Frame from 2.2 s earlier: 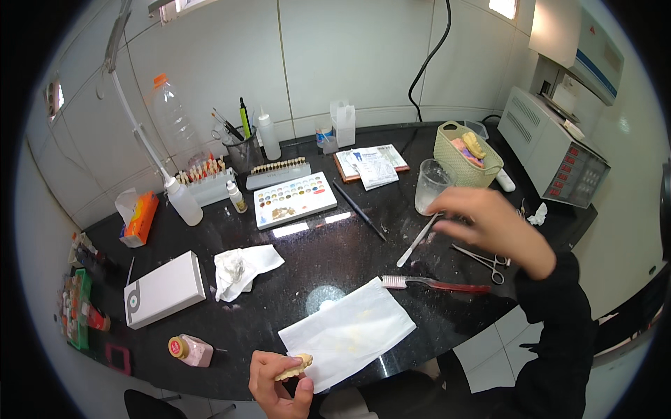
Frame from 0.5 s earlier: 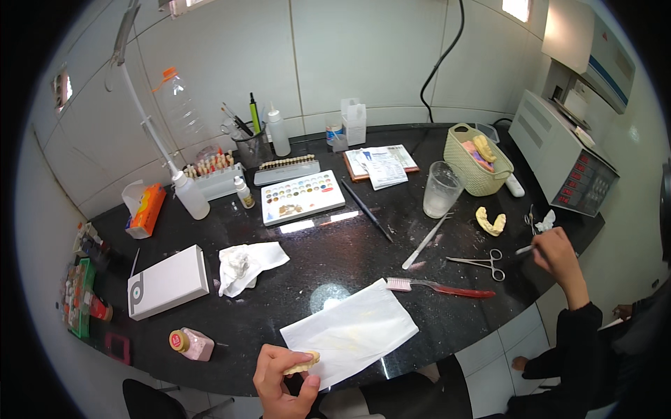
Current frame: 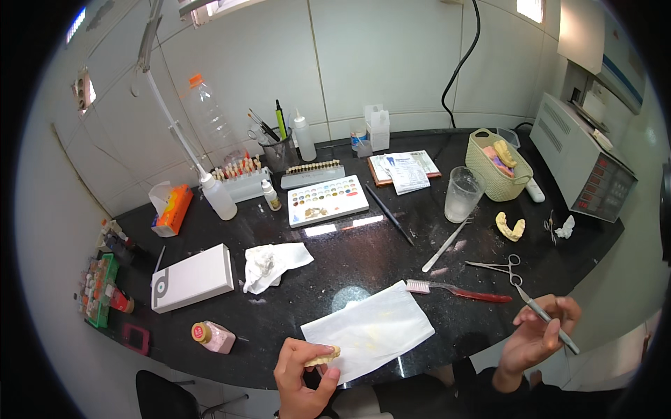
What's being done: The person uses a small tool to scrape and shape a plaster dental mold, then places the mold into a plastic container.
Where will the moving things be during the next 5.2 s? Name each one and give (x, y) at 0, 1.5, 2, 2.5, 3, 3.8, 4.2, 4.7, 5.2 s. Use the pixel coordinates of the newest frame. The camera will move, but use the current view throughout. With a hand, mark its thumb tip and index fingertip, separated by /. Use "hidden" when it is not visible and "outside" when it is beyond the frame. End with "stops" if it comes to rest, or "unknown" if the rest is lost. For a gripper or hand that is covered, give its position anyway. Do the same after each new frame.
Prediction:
yellow plaster dental mold: (323, 358) (348, 343) (356, 342) (355, 342) (355, 339) (352, 337) (354, 336) stops
metal scalpel carving tool: (546, 318) (408, 363) (415, 366) (412, 366) (400, 376) (402, 370) (409, 367) stops
left hand: (338, 366)/(325, 349) (348, 359)/(342, 330) (359, 360)/(356, 330) (355, 357)/(351, 331) (356, 358)/(346, 333) (358, 356)/(346, 330) stops
right hand: (556, 317)/(552, 295) (380, 363)/(385, 354) (384, 361)/(388, 354) (382, 360)/(384, 356) (374, 367)/(378, 359) (372, 363)/(375, 356) (379, 358)/(382, 353) stops

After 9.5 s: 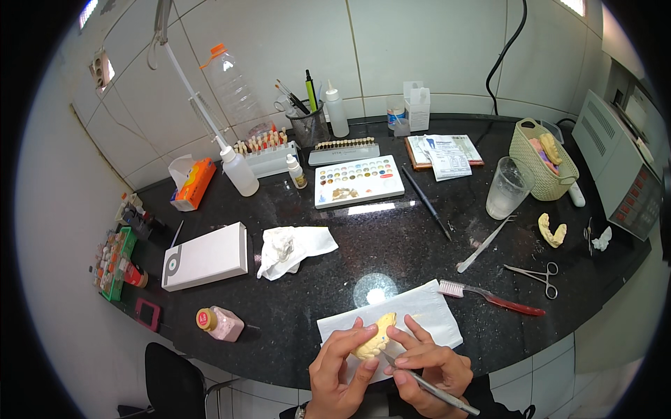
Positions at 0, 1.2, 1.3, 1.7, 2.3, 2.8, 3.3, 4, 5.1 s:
yellow plaster dental mold: (375, 338) (375, 338) (375, 338) (377, 337) (370, 357) (371, 361) (378, 345) (374, 347) (372, 358)
metal scalpel carving tool: (429, 388) (428, 387) (429, 387) (431, 387) (455, 371) (441, 377) (438, 385) stops
right hand: (399, 370)/(404, 366) (399, 372)/(404, 367) (399, 371)/(404, 367) (403, 371)/(408, 365) (412, 369)/(423, 358) (400, 368)/(411, 361) (402, 370)/(411, 366) (397, 366)/(404, 361) (397, 373)/(405, 360)

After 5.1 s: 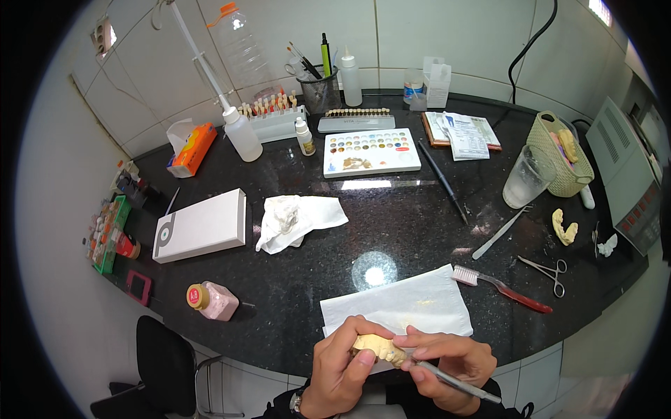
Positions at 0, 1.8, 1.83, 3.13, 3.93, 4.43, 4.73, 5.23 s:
yellow plaster dental mold: (380, 348) (369, 383) (368, 384) (372, 381) (369, 380) (373, 376) (375, 375) (377, 372)
metal scalpel carving tool: (449, 379) (434, 414) (435, 412) (439, 408) (440, 400) (442, 394) (444, 401) (441, 406)
left hand: (368, 349)/(377, 336) (370, 346)/(373, 365) (369, 346)/(372, 366) (371, 342)/(372, 361) (368, 339)/(373, 363) (367, 336)/(372, 360) (366, 334)/(373, 359) (358, 338)/(369, 356)
right hand: (408, 366)/(416, 352) (392, 400)/(393, 393) (391, 399)/(392, 392) (392, 398)/(392, 387) (392, 393)/(390, 384) (396, 387)/(394, 380) stops

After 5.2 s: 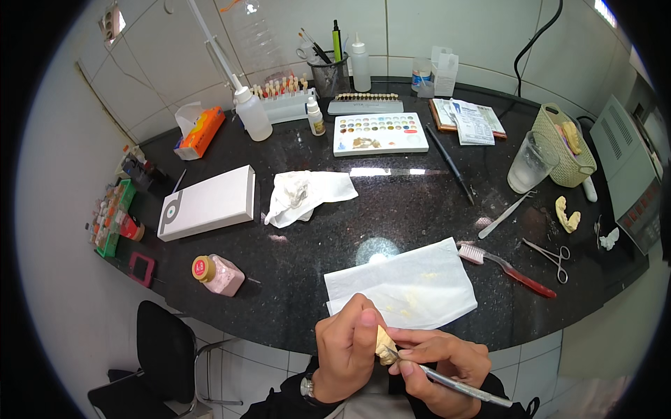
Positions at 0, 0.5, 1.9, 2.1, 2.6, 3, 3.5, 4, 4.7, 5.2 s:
yellow plaster dental mold: (385, 347) (380, 348) (382, 347) (382, 347) (383, 348) (382, 351) (380, 351) (381, 323) (376, 293) (379, 293)
metal scalpel carving tool: (450, 382) (443, 369) (449, 366) (449, 365) (450, 366) (449, 359) (451, 352) (462, 347) (486, 346) (471, 347)
left hand: (368, 308)/(376, 332) (363, 308)/(374, 332) (371, 304)/(380, 333) (372, 304)/(378, 334) (373, 303)/(380, 334) (377, 303)/(382, 336) (377, 304)/(384, 335) (353, 302)/(372, 303) (375, 308)/(357, 284) (368, 307)/(354, 284)
right hand: (404, 367)/(404, 357) (406, 363)/(399, 357) (399, 357)/(401, 349) (400, 357)/(403, 349) (401, 360)/(400, 355) (407, 357)/(404, 352) (411, 347)/(407, 342) (438, 338)/(430, 328) (489, 341)/(461, 300) (479, 364)/(434, 316)

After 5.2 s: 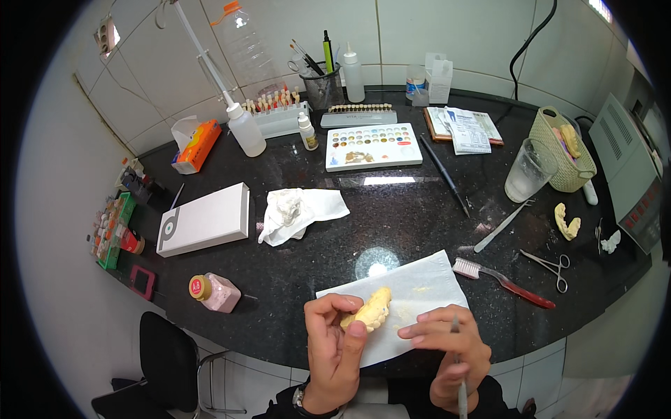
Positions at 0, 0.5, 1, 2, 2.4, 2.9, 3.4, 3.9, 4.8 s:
yellow plaster dental mold: (371, 311) (390, 317) (393, 320) (387, 327) (383, 326) (382, 326) (381, 327) (382, 324) hidden
metal scalpel carving tool: (460, 367) (469, 355) (464, 357) (486, 358) (464, 358) (458, 364) (456, 361) stops
left hand: (360, 326)/(347, 302) (380, 336)/(362, 314) (384, 343)/(365, 324) (405, 353)/(373, 291) (404, 347)/(363, 295) (402, 346)/(363, 296) stops
right hand: (467, 385)/(426, 334) (443, 342)/(455, 330) (429, 340)/(431, 327) (501, 363)/(475, 315) (435, 348)/(445, 339) (428, 349)/(440, 343) (427, 347)/(435, 341) stops

